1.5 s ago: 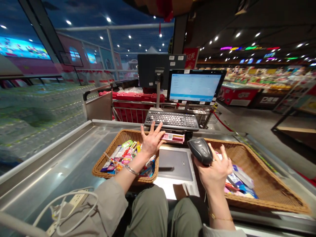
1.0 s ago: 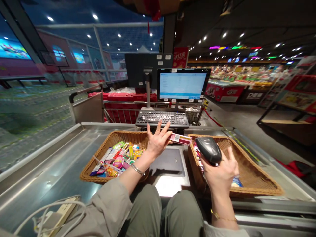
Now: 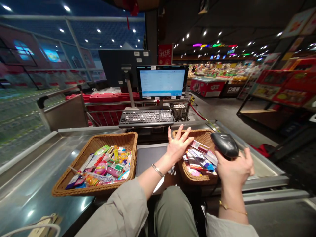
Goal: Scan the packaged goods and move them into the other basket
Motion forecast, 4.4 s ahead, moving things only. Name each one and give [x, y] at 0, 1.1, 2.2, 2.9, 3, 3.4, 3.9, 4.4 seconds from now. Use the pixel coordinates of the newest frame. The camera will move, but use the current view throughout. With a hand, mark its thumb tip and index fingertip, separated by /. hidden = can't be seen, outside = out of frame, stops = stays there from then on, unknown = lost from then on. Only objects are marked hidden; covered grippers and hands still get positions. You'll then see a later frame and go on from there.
black handheld barcode scanner: [225, 145] [166, 128] [144, 140] [147, 141] stops
long flat maroon and pink box: [199, 147] [204, 154] stops
yellow candy tube: hidden hidden [122, 158] [122, 158] [122, 158] [123, 156] [127, 155] [129, 154]
left hand: [188, 144]/[193, 138] [133, 141]/[134, 133] [116, 154]/[121, 156] [117, 160]/[118, 156] [116, 160]/[118, 156] [118, 158]/[119, 152] [125, 156]/[121, 157] [124, 157]/[125, 155]
right hand: [216, 147]/[225, 147] [163, 132]/[168, 130] [145, 145]/[147, 142] stops

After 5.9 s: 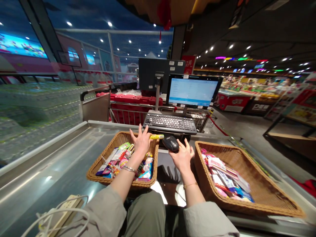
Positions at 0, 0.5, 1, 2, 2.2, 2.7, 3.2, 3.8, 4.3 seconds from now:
black handheld barcode scanner: [171, 144] [171, 144] [178, 142] [240, 149] [243, 151] [222, 145] [189, 140] [175, 143] [173, 144]
yellow candy tube: [156, 137] [157, 137] [162, 136] [209, 148] [219, 153] hidden hidden hidden hidden
left hand: [151, 139]/[152, 137] [152, 138]/[153, 136] [156, 138]/[157, 136] [201, 145]/[203, 144] [211, 149]/[216, 146] [183, 143]/[186, 138] [149, 144]/[151, 138] [141, 153]/[145, 148] [134, 161]/[136, 158]
right hand: [171, 149]/[172, 146] [171, 149]/[172, 146] [177, 146]/[178, 145] [234, 154]/[238, 158] [238, 155]/[241, 158] [219, 150]/[222, 150] [187, 145]/[190, 144] [173, 147]/[176, 146] [172, 148]/[175, 147]

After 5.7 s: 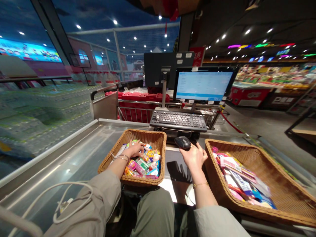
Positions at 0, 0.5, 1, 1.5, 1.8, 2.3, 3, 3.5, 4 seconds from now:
black handheld barcode scanner: [183, 143] [183, 143] [183, 141] [180, 141] [181, 141] [181, 140] [181, 140] [191, 139] [221, 137]
small yellow-orange candy stick: hidden [151, 152] [156, 145] [163, 133] [166, 136] [168, 131] [171, 130] [175, 131] [192, 131]
left hand: [142, 157]/[142, 155] [150, 153]/[148, 153] [155, 149]/[152, 148] [164, 135]/[161, 138] [166, 138]/[165, 139] [168, 133]/[167, 135] [170, 132]/[170, 134] [173, 132]/[173, 134] [189, 133]/[190, 134]
right hand: [182, 147]/[186, 145] [182, 147]/[185, 145] [182, 146]/[184, 144] [179, 147]/[181, 144] [181, 147]/[182, 143] [181, 147]/[182, 144] [182, 147]/[183, 143] [190, 144]/[194, 141] [215, 141]/[222, 141]

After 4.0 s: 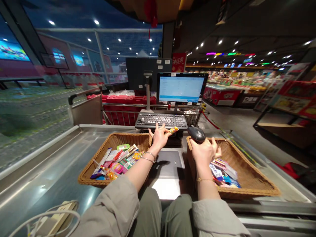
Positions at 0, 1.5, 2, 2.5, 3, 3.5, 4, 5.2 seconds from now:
black handheld barcode scanner: [197, 134] [216, 139] [182, 136] [173, 138] [174, 139] stops
small yellow-orange candy stick: [173, 130] hidden [217, 157] stops
left hand: [171, 132]/[171, 134] [170, 142]/[171, 135] [137, 142]/[137, 137] [122, 147]/[121, 145] [114, 164]/[119, 151] [115, 163]/[122, 152] [121, 164]/[128, 148] [129, 156]/[120, 149]
right hand: [192, 138]/[198, 138] [209, 143]/[215, 146] [179, 140]/[183, 141] [171, 143]/[174, 143] [172, 144]/[175, 144] stops

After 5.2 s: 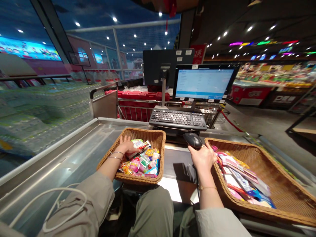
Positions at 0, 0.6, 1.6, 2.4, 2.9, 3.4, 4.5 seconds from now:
black handheld barcode scanner: [193, 140] [190, 140] [186, 142] [186, 143] [194, 141] [231, 141] [284, 157]
white packet with red-orange edge: [143, 147] [148, 138] [172, 131] [172, 131] [177, 130] [201, 130] hidden
left hand: [142, 152]/[134, 143] [150, 146]/[144, 136] [172, 138]/[167, 126] [172, 137]/[166, 126] [177, 136]/[171, 124] [199, 139]/[194, 124] [236, 155]/[234, 139]
right hand: [190, 145]/[194, 145] [188, 145]/[192, 143] [186, 148]/[188, 145] [186, 148]/[188, 146] [193, 145]/[195, 144] [225, 145]/[229, 148] [271, 158]/[278, 166]

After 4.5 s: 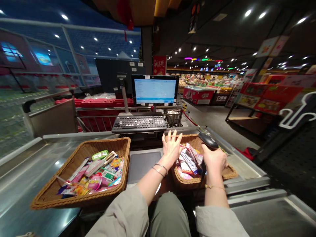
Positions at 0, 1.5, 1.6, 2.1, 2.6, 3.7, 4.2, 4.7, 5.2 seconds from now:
black handheld barcode scanner: [208, 141] [150, 141] [151, 141] [152, 142] [151, 142] [145, 145] stops
small pale pink packet: hidden [99, 167] [99, 167] [98, 168] [109, 155] [125, 141] [131, 140] stops
left hand: [184, 147]/[182, 134] [101, 167]/[94, 157] [101, 168]/[93, 159] [100, 173]/[94, 163] [110, 162]/[106, 153] [124, 147]/[122, 134] [130, 147]/[127, 134] [131, 146]/[128, 134] [132, 145]/[128, 133]
right hand: [202, 143]/[207, 147] [148, 146]/[154, 146] [148, 146]/[154, 146] [149, 147]/[155, 147] [149, 147]/[154, 148] [143, 151]/[146, 148] stops

